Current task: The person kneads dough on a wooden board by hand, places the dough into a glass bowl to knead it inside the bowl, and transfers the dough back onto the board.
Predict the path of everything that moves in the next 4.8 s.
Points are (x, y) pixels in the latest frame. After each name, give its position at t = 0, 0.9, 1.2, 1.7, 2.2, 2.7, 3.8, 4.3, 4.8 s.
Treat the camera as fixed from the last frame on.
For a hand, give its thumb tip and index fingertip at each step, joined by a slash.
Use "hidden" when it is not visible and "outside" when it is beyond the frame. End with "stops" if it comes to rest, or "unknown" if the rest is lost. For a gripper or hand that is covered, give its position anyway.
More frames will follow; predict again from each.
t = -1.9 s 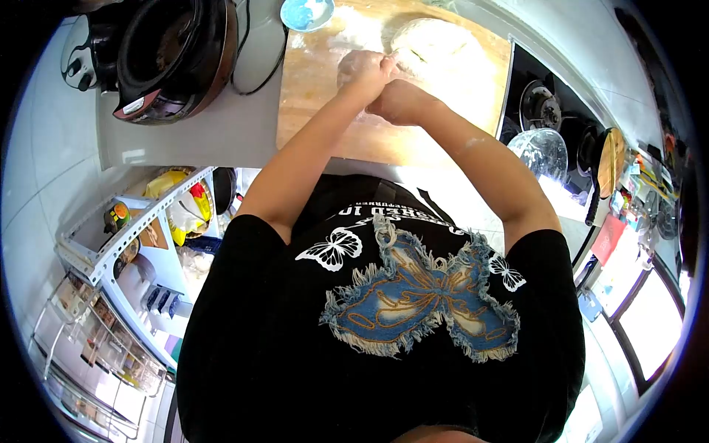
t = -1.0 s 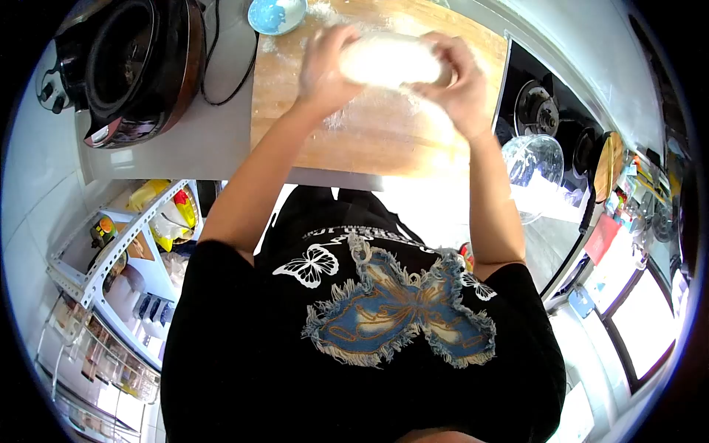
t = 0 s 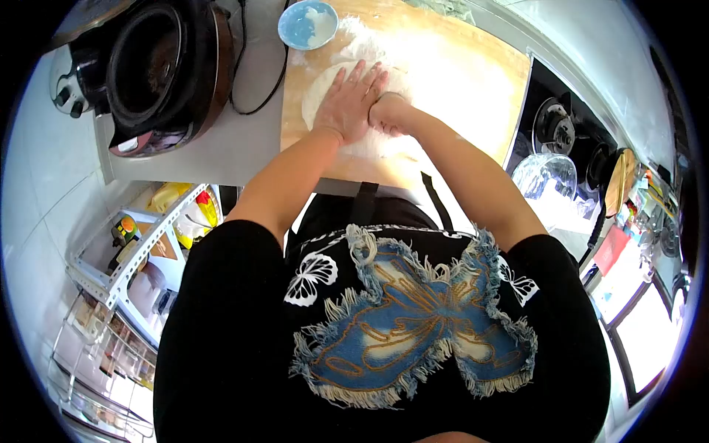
lump of white dough: (354, 102) (407, 99) (407, 121) (404, 101) (414, 114) (401, 152) (403, 140) (393, 117) (398, 97)
left hand: (375, 107)/(385, 74) (356, 110)/(355, 85) (360, 138)/(366, 137) (433, 118)/(429, 125) (420, 78)/(403, 69) (419, 141)/(412, 121) (413, 134)/(396, 124) (394, 90)/(381, 75) (357, 73)/(334, 65)
right hand: (376, 127)/(376, 125) (454, 126)/(457, 104) (454, 145)/(447, 141) (424, 132)/(428, 130) (456, 88)/(456, 81) (419, 132)/(419, 136) (412, 125)/(412, 120) (394, 88)/(400, 76) (433, 67)/(427, 59)

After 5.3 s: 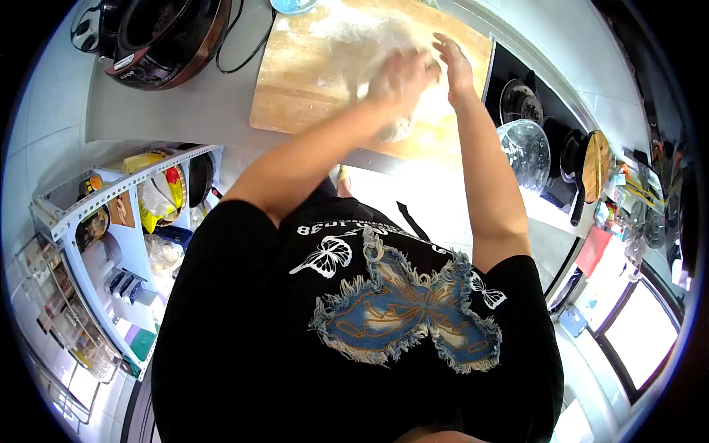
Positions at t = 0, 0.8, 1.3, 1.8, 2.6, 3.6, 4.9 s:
lump of white dough: (397, 100) (376, 81) (410, 89) (385, 74) (404, 90) (405, 52) (397, 58)
left hand: (420, 86)/(430, 70) (374, 64)/(363, 43) (417, 104)/(405, 72) (389, 79)/(366, 63) (413, 110)/(384, 73) (384, 51)/(356, 47) (399, 42)/(382, 26)
right hand: (437, 44)/(428, 42) (382, 32)/(386, 35) (412, 59)/(413, 59) (394, 51)/(396, 42) (418, 78)/(414, 69) (442, 42)/(442, 42) (416, 20)/(419, 21)

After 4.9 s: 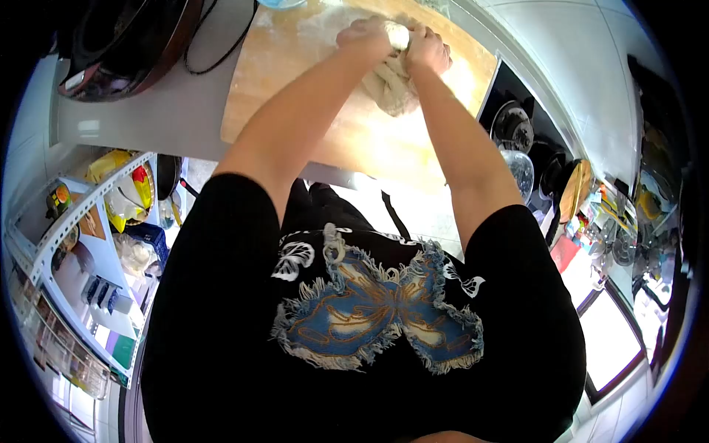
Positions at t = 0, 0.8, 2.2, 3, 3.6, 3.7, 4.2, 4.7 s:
lump of white dough: (393, 69) (393, 74) (406, 72) (442, 87) (420, 77) stops
left hand: (399, 54)/(382, 29) (405, 94)/(369, 57) (415, 73)/(380, 53) (409, 91)/(421, 67) (366, 130)/(373, 98) (331, 122)/(317, 85) (318, 119)/(288, 97) (355, 26)/outside
right hand: (423, 28)/(424, 28) (405, 39)/(404, 35) (421, 30)/(425, 33) (465, 116)/(477, 99) (420, 145)/(445, 136) (419, 146)/(445, 139) (417, 136)/(434, 126) (432, 73)/(463, 64)

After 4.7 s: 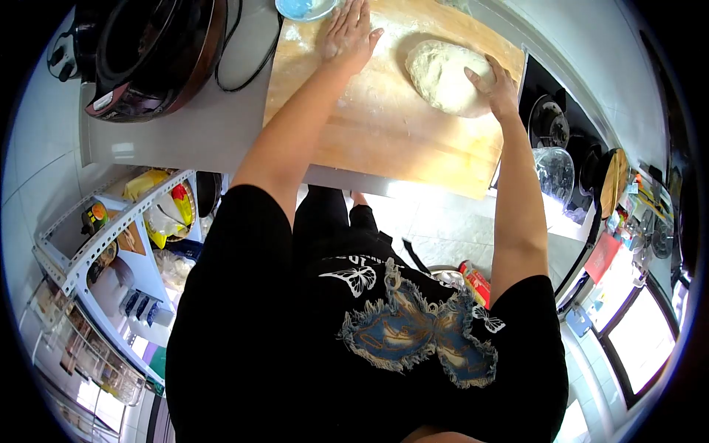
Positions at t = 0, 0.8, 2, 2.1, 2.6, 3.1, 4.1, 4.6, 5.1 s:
lump of white dough: (450, 78) (475, 113) (475, 113) (475, 113) (475, 113) (475, 113) (475, 113) (478, 120) (393, 96)
left hand: (383, 32)/(367, 3) (358, 19)/(354, 16) (421, 77)/(437, 48) (409, 98)/(431, 71) (383, 113)/(376, 70) (380, 96)/(360, 56) (427, 71)/(422, 38) (500, 115)/(482, 68) (378, 82)/(342, 73)
right hand: (465, 74)/(492, 62) (506, 153)/(500, 149) (498, 152)/(493, 146) (498, 152)/(493, 146) (498, 151)/(494, 146) (498, 150)/(494, 145) (502, 147)/(494, 141) (483, 143)/(486, 136) (420, 100)/(441, 81)

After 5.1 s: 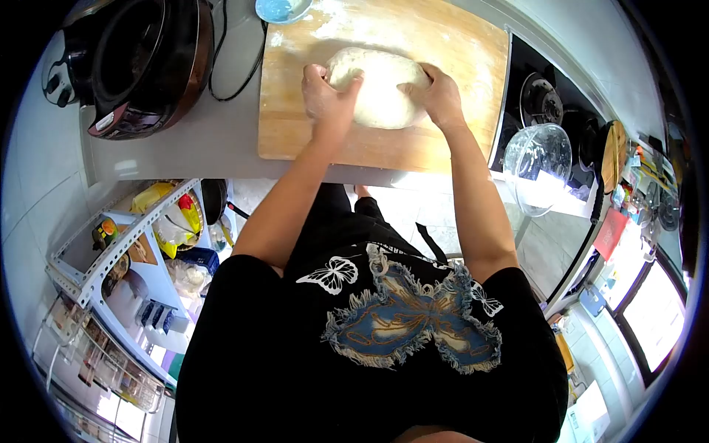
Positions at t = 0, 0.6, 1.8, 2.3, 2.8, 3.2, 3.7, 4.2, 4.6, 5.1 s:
lump of white dough: (378, 89) (361, 75) (370, 51) (344, 84) (346, 76) (355, 83) stops
left hand: (361, 77)/(326, 72) (376, 68)/(378, 41) (336, 80)/(323, 56) (367, 86)/(373, 56) (361, 64)/(367, 38) (359, 68)/(366, 41) stops
right hand: (405, 90)/(424, 70) (377, 72)/(384, 41) (408, 69)/(416, 41) (380, 63)/(388, 37) (367, 49)/(370, 28) (410, 85)/(427, 62) (411, 81)/(425, 56) (408, 73)/(416, 47) (410, 66)/(401, 40) (410, 69)/(402, 43)

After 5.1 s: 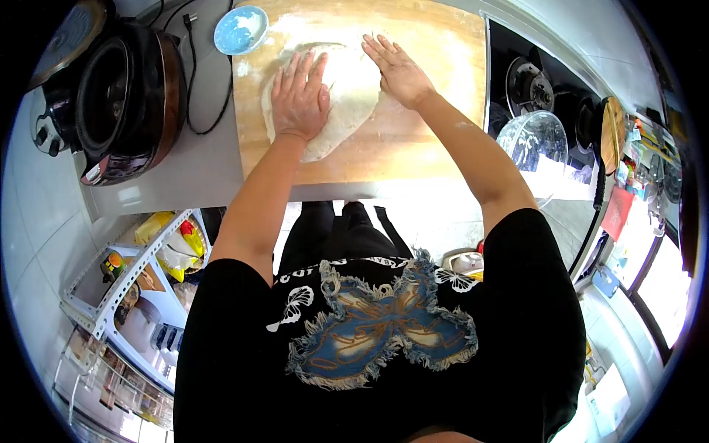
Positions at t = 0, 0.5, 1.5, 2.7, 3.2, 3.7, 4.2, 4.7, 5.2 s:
lump of white dough: (323, 100) (324, 100) (327, 101) (395, 46) (365, 58) (366, 63) (378, 74) (368, 136) (338, 134)
left hand: (323, 86)/(327, 57) (323, 87)/(327, 57) (313, 79)/(311, 54) (365, 59)/(386, 57) (392, 60)/(396, 33) (391, 61)/(393, 34) (363, 43)/(353, 17) (335, 120)/(315, 111) (356, 136)/(358, 107)
right hand: (380, 75)/(368, 49) (381, 78)/(377, 50) (381, 96)/(382, 67) (454, 86)/(452, 80) (383, 67)/(402, 43) (384, 72)/(401, 48) (410, 73)/(421, 74) (400, 119)/(410, 113) (360, 121)/(365, 92)

